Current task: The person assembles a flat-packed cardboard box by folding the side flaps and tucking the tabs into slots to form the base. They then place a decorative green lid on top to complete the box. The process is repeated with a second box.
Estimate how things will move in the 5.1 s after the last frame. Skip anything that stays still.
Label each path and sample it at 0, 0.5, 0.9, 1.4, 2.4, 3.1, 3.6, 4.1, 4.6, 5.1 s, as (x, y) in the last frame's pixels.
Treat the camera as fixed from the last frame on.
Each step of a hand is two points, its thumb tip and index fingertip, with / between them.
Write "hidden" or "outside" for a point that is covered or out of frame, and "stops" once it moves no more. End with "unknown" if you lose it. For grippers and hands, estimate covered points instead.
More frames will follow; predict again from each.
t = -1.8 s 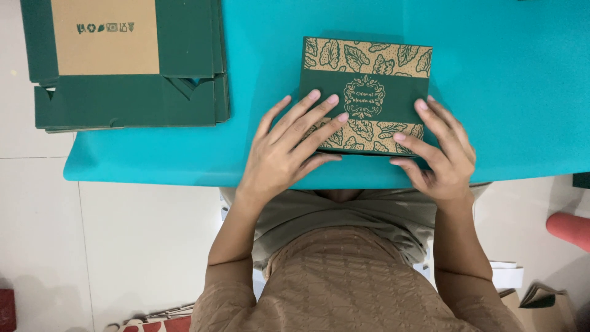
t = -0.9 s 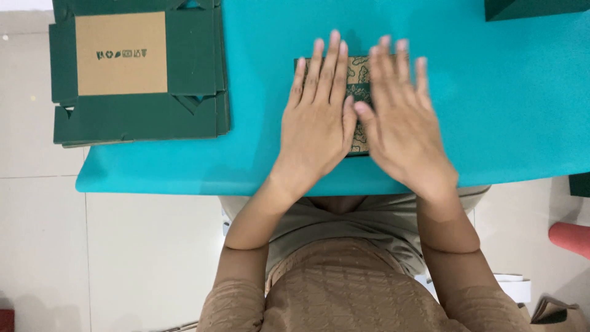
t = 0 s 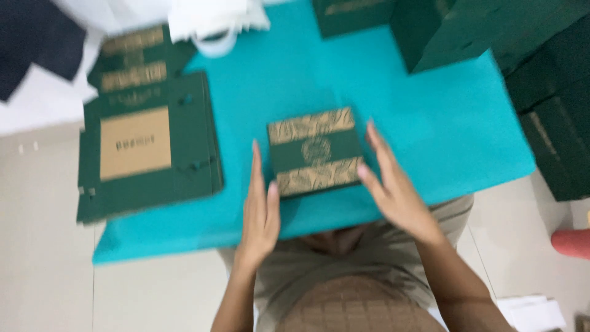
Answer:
assembled green box with leaf-patterned lid: (315, 151) (324, 140) outside outside outside hidden hidden hidden hidden hidden
flat green and brown cardboard box blank: (138, 120) (138, 120) (138, 120) (138, 120) (138, 120) (138, 120) (155, 140) (134, 163) (131, 164) (131, 151)
left hand: (277, 184)/(260, 149) (304, 200)/(282, 158) (310, 22)/outside outside outside (258, 90)/(259, 67) (210, 210)/(210, 182) (193, 221)/(196, 191) (168, 217)/(173, 182) (134, 192)/(143, 168)
right hand: (357, 173)/(364, 129) (352, 196)/(372, 156) (405, 15)/outside outside outside (340, 110)/(334, 84) (306, 164)/(299, 125) (288, 166)/(276, 127) stops

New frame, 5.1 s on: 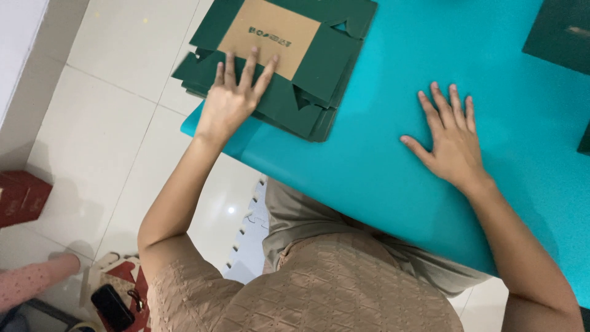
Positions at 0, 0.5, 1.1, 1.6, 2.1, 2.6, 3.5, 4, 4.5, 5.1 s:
flat green and brown cardboard box blank: (272, 37) (258, 18) (302, 56) (418, 136) (425, 157) (421, 175) (425, 170) (433, 164) (442, 141) (431, 156)
left hand: (249, 76)/(273, 60) (212, 65)/(246, 39) (279, 134)/(267, 125) (381, 245)/(372, 240) (371, 235)/(394, 185) (374, 212)/(365, 208) (384, 188)/(381, 168) (392, 185)/(391, 172) (380, 220)/(384, 172) (389, 244)/(394, 196)
right hand: (404, 140)/(420, 94) (404, 139)/(422, 92) (438, 138)/(449, 102) (469, 189)/(491, 157) (394, 248)/(417, 198) (437, 246)/(427, 229) (434, 211)/(447, 199) (433, 210)/(444, 189) (408, 238)/(441, 205) (382, 235)/(404, 203)

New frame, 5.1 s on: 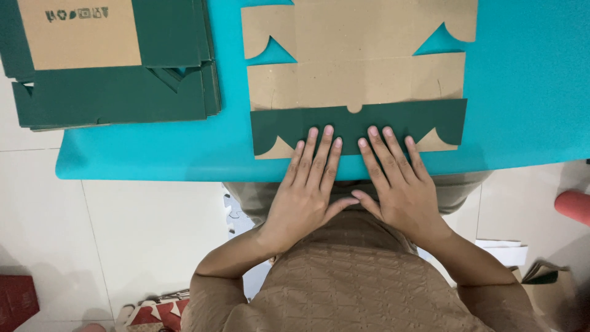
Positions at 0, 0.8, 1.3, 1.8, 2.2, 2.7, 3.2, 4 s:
flat green and brown cardboard box blank: (356, 66) (359, 60) (357, 66) (357, 64) (362, 81) (371, 32) (364, 28) (365, 31)
left hand: (362, 198)/(341, 140) (352, 201)/(347, 148) (359, 200)/(339, 109) (342, 194)/(313, 109) (278, 177)/(308, 148) (296, 35)/outside (296, 36)/outside (345, 67)/(328, 3)
right hand: (348, 191)/(359, 141) (361, 187)/(348, 155) (355, 171)/(356, 117) (371, 177)/(403, 105) (456, 185)/(418, 151) (456, 34)/(435, 6) (434, 35)/outside (387, 62)/outside

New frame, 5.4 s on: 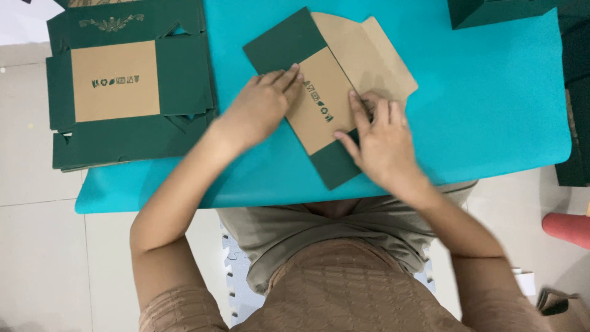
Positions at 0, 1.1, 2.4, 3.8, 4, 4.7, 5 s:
flat green and brown cardboard box blank: (330, 92) (328, 92) (322, 90) (321, 92) (323, 91) (305, 96) (313, 90)
left hand: (290, 106)/(302, 81) (344, 113)/(331, 59) (343, 112)/(329, 59) (344, 112)/(330, 59) (344, 118)/(353, 90) (235, 121)/(256, 120) (218, 138)/(249, 122)
right hand: (337, 134)/(350, 95) (386, 79)/(373, 39) (377, 104)/(369, 74) (386, 143)/(377, 120) (383, 135)/(380, 123) (416, 101)/(414, 95) (424, 96)/(416, 81)

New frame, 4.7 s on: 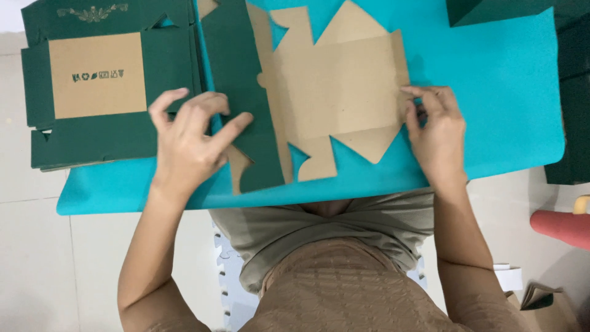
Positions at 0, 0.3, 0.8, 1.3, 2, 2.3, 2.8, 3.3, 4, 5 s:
flat green and brown cardboard box blank: (300, 94) (308, 88) stops
left hand: (226, 120)/(248, 120) (208, 137)/(241, 121) (310, 121)/(315, 104) (309, 117)/(318, 100) (307, 120)/(315, 104) (306, 121)/(313, 106) (307, 121)/(313, 105) (316, 143)/(313, 108) (306, 117)/(310, 96) (315, 128)/(312, 95)
right hand: (413, 101)/(411, 95) (421, 96)/(413, 80) (403, 139)/(393, 112) (386, 109)/(409, 73) (377, 143)/(383, 113) (361, 149)/(373, 115) (353, 150)/(356, 122) (341, 155)/(335, 130) (363, 151)/(353, 136) (342, 157)/(334, 128)

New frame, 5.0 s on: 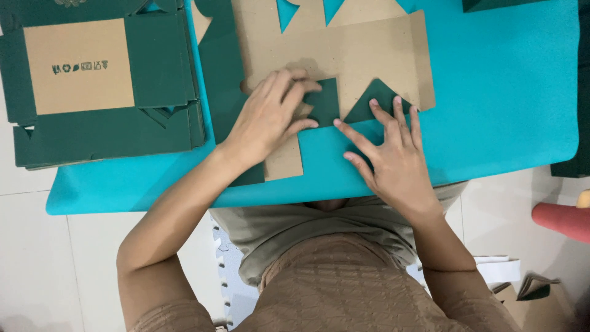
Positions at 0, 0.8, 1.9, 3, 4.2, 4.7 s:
flat green and brown cardboard box blank: (312, 77) (313, 76) (341, 76) (341, 70) (340, 71) (331, 71)
left hand: (317, 123)/(315, 88) (320, 172)/(320, 115) (306, 174)/(282, 126) (283, 112)/(262, 72) (322, 164)/(299, 119) (258, 185)/(246, 133)
right hand: (346, 154)/(338, 123) (351, 143)/(340, 120) (417, 138)/(434, 125) (354, 143)/(346, 121) (360, 139)/(344, 123) (360, 137)/(342, 123)

